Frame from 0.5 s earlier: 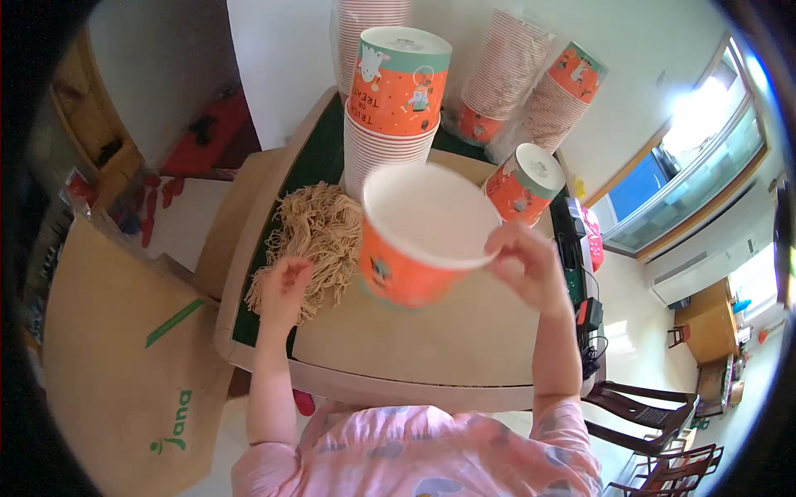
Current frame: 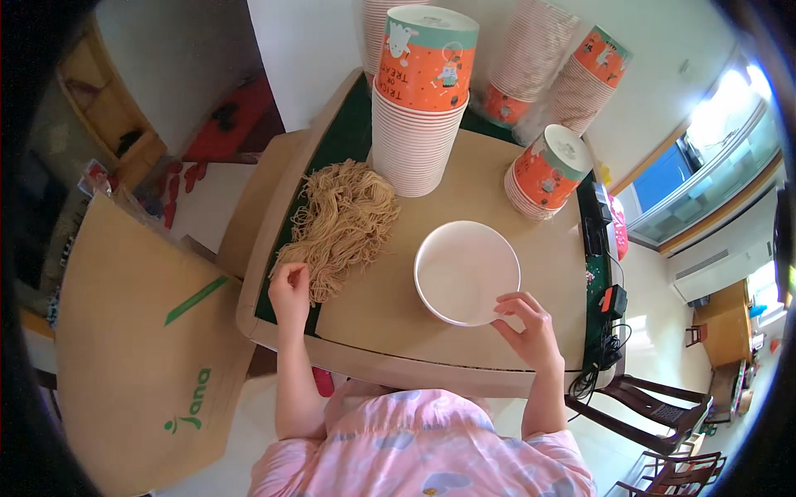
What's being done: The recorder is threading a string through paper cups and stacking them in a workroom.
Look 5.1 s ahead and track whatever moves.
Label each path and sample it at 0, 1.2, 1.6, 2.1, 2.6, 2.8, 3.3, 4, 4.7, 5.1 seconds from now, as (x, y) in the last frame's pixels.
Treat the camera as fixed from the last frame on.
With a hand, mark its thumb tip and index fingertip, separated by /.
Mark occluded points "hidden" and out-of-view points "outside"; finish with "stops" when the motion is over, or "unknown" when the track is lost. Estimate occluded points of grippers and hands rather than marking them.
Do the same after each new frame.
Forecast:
single tan string: hidden (389, 307) (433, 369) (482, 355) (406, 354) (411, 352) (471, 350) (460, 354) (466, 353) (469, 351)
left hand: (303, 269)/(301, 268) (410, 382)/(411, 373) (366, 371)/(362, 371) (393, 341)/(395, 336) (496, 330)/(493, 329) (501, 328)/(500, 325) (467, 312)/(475, 300) (462, 317)/(476, 297) (476, 320)/(486, 298) (483, 305)/(483, 302)
right hand: (495, 325)/(500, 311) (411, 344)/(396, 351) (523, 342)/(509, 364) (501, 346)/(495, 355) (493, 340)/(493, 340) (502, 332)/(506, 329) (494, 317)/(495, 313) (474, 315)/(479, 314) (482, 313)/(487, 311) (486, 312)/(489, 308)

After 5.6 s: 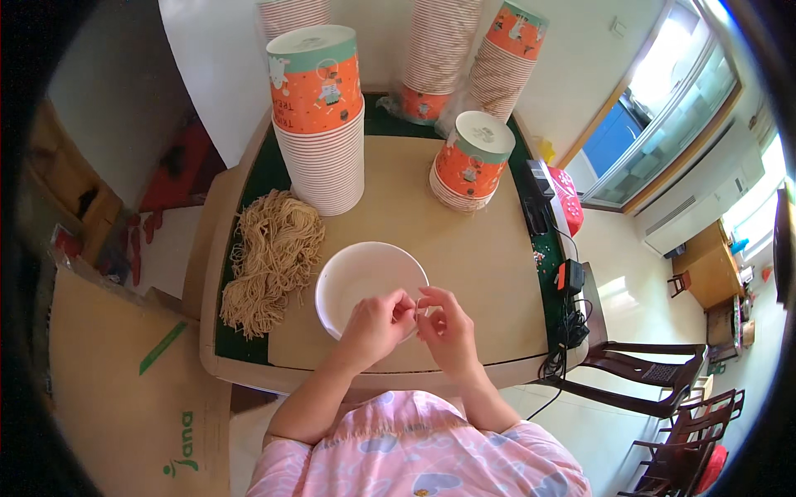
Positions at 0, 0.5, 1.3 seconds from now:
single tan string: (417, 335) (413, 331) (383, 342)
left hand: (410, 314)/(408, 304) (413, 283)/(414, 262) (428, 283)/(422, 299)
right hand: (426, 315)/(424, 292) (431, 296)/(428, 273) (425, 302)/(425, 295)

